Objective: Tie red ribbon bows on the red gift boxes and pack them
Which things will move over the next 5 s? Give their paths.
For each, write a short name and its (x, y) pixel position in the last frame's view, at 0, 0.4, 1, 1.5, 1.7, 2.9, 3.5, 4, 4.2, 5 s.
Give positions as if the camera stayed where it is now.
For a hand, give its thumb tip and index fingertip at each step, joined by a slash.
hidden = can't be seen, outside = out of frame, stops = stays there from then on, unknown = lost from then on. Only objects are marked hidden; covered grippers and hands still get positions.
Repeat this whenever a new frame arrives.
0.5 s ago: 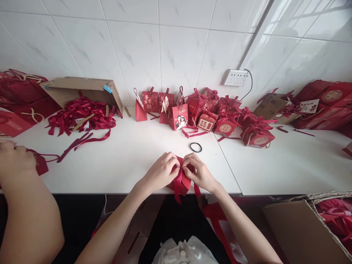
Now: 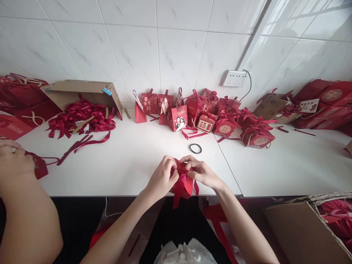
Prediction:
red satin ribbon: (181, 173) (197, 173) (180, 172) (197, 172) (198, 172) (186, 121) (185, 133) (181, 134) (179, 133) (181, 153)
left hand: (174, 169)/(174, 171) (183, 167)/(181, 170) (144, 144)/(147, 149) (153, 153)/(150, 156) (150, 150)/(149, 154) (175, 138)/(174, 136) (189, 131)/(189, 131) (185, 126)/(185, 129) (177, 123)/(179, 127) (176, 146)/(192, 152)
right hand: (185, 174)/(188, 178) (204, 161)/(201, 166) (247, 157)/(244, 158) (257, 161)/(258, 167) (255, 164)/(255, 165) (197, 128)/(196, 125) (185, 134)/(194, 132) (187, 126)/(185, 126) (186, 133)/(189, 135) (184, 149)/(180, 145)

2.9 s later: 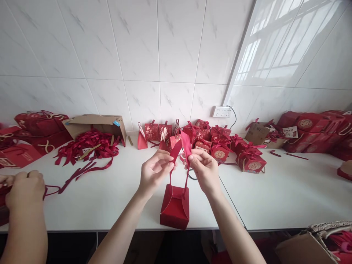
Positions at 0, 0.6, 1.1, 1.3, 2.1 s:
red satin ribbon: (181, 150) (180, 160) (178, 160) (176, 160) (178, 177)
left hand: (172, 164)/(172, 162) (183, 158)/(184, 158) (180, 154)/(181, 157) (174, 152)/(176, 155) (174, 171)/(186, 176)
right hand: (189, 156)/(189, 153) (180, 161)/(187, 159) (181, 155)/(180, 154) (180, 160)/(183, 162) (181, 173)/(178, 170)

